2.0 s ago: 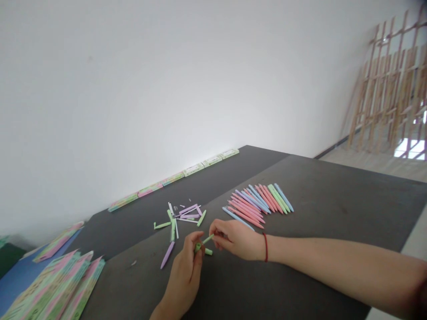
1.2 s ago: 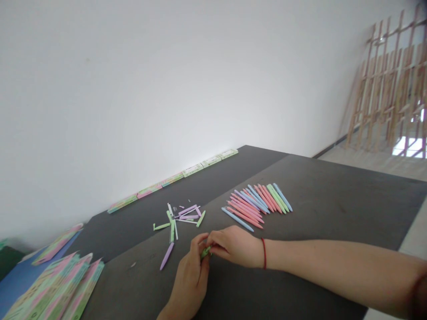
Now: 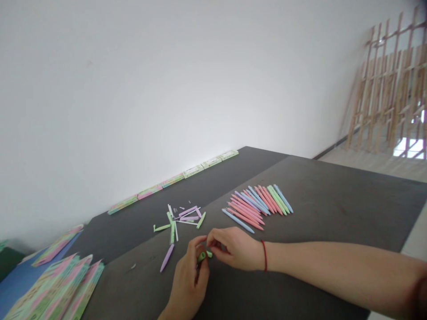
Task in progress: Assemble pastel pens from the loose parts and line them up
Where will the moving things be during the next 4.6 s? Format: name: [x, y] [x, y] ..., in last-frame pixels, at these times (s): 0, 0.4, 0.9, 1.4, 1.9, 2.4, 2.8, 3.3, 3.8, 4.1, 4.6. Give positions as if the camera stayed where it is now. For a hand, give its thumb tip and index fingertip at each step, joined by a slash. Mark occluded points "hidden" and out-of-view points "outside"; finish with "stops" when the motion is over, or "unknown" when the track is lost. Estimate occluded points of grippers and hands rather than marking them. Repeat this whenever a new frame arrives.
green pen barrel: [202, 257] [195, 255] [177, 264] hidden hidden hidden [170, 267] stops
white ink refill: [187, 222] [187, 222] [187, 222] [187, 222] [187, 222] [192, 235] [196, 246] [207, 264] [209, 267] stops
small metal spring: hidden hidden hidden hidden hidden hidden hidden hidden hidden [198, 220] [205, 237]
left hand: [205, 257]/[206, 241] [195, 253]/[199, 241] [173, 240]/[178, 234] [186, 255]/[193, 247] [188, 253]/[195, 246] [191, 249]/[196, 250] [193, 239]/[199, 241] [205, 243]/[208, 262] [211, 246]/[214, 265] [211, 245]/[213, 264] [213, 248]/[212, 267]
right hand: [214, 251]/[209, 248] [216, 245]/[211, 243] [216, 245]/[211, 244] [216, 244]/[211, 244] [199, 231]/[198, 228] [189, 225]/[193, 223] [207, 254]/[209, 258] [190, 206]/[193, 202] [178, 207]/[181, 203] [198, 228]/[201, 233] [205, 240]/[207, 236]

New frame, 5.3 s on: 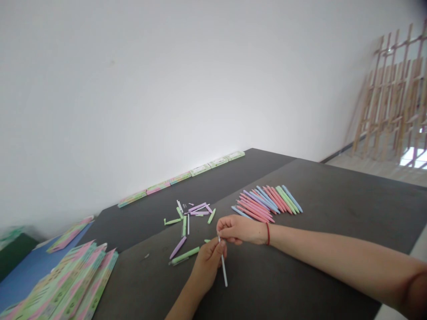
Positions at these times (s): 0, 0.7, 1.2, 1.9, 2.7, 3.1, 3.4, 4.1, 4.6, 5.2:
white ink refill: [223, 261] [224, 262] [222, 258] [217, 239] [221, 249] [218, 245] [216, 242] [210, 234] [198, 234] [205, 247]
green tapered pen grip: [211, 216] [211, 216] [211, 216] [232, 230] [233, 237] [229, 244] [228, 249] [229, 225] [238, 209] [253, 218]
left hand: [224, 242]/[223, 259] [225, 244]/[224, 259] [224, 240]/[223, 257] [219, 237]/[219, 256] [226, 251]/[224, 261] [224, 253]/[223, 252] [228, 255]/[223, 240] [204, 241]/[203, 222] [198, 237]/[200, 236] [204, 250]/[212, 253]
right hand: [219, 236]/[220, 235] [220, 239]/[219, 237] [215, 212]/[213, 213] [233, 229]/[231, 231] [234, 241]/[232, 239] [231, 251]/[228, 247] [228, 255]/[227, 253] [231, 227]/[227, 227] [241, 211]/[241, 213] [255, 220]/[251, 220]

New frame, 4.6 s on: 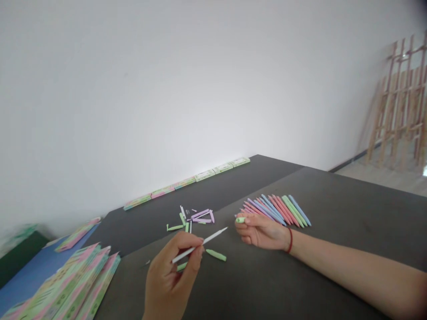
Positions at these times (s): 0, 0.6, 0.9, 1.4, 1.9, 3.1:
white ink refill: [199, 244] [205, 260] [215, 266] [201, 238] [196, 237] [210, 254]
green tapered pen grip: [241, 220] [256, 231] [256, 231] [230, 238] [230, 235] [229, 240]
left hand: [199, 247]/[201, 246] [205, 263]/[212, 268] [215, 270]/[223, 276] [201, 238]/[201, 241] [194, 235]/[194, 237] [222, 250]/[220, 237]
right hand: [245, 222]/[244, 223] [259, 233]/[255, 232] [259, 231]/[255, 233] [235, 242]/[230, 242] [233, 239]/[229, 238] [230, 235]/[228, 240]

